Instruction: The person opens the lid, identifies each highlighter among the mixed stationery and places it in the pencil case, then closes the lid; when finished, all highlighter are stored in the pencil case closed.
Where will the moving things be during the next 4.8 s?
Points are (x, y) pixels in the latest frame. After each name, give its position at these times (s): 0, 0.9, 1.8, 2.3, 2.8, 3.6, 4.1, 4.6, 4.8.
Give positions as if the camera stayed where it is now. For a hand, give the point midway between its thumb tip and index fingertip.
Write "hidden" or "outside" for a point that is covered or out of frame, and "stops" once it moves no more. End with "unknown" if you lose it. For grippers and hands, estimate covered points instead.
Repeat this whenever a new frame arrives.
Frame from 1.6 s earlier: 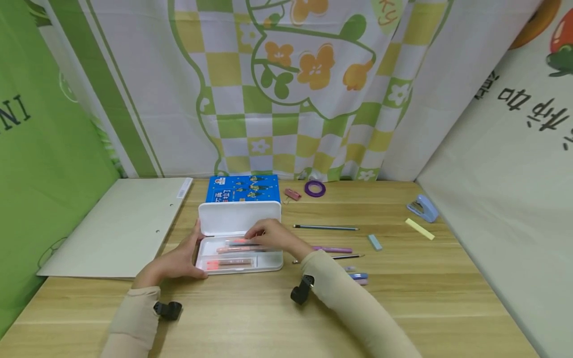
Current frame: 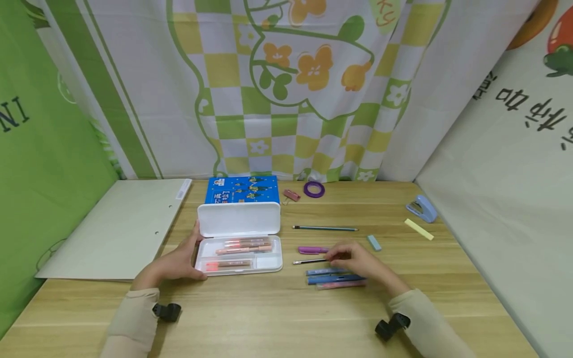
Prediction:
blue highlighter: (329, 271) (329, 268) (241, 257) (225, 265) stops
right hand: (331, 260) (336, 265) (254, 255) (235, 261) (233, 261) (301, 256) (341, 280) stops

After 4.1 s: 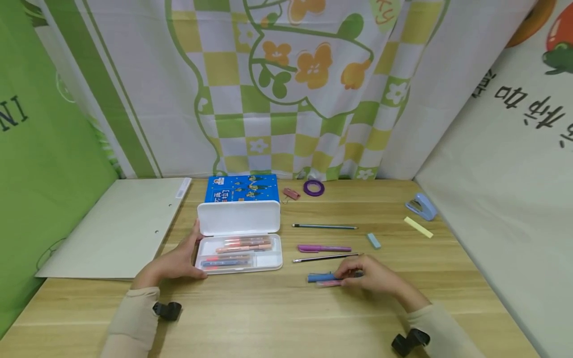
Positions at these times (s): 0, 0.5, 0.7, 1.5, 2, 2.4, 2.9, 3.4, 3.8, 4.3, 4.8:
pink highlighter: (338, 283) (339, 285) (340, 285) (304, 254) (240, 249) (224, 258) (226, 258) (229, 258) (229, 258) (229, 258) hidden
right hand: (341, 279) (341, 282) (341, 281) (304, 252) (245, 249) (227, 255) (231, 252) (279, 236) (295, 217) (280, 212) (272, 241)

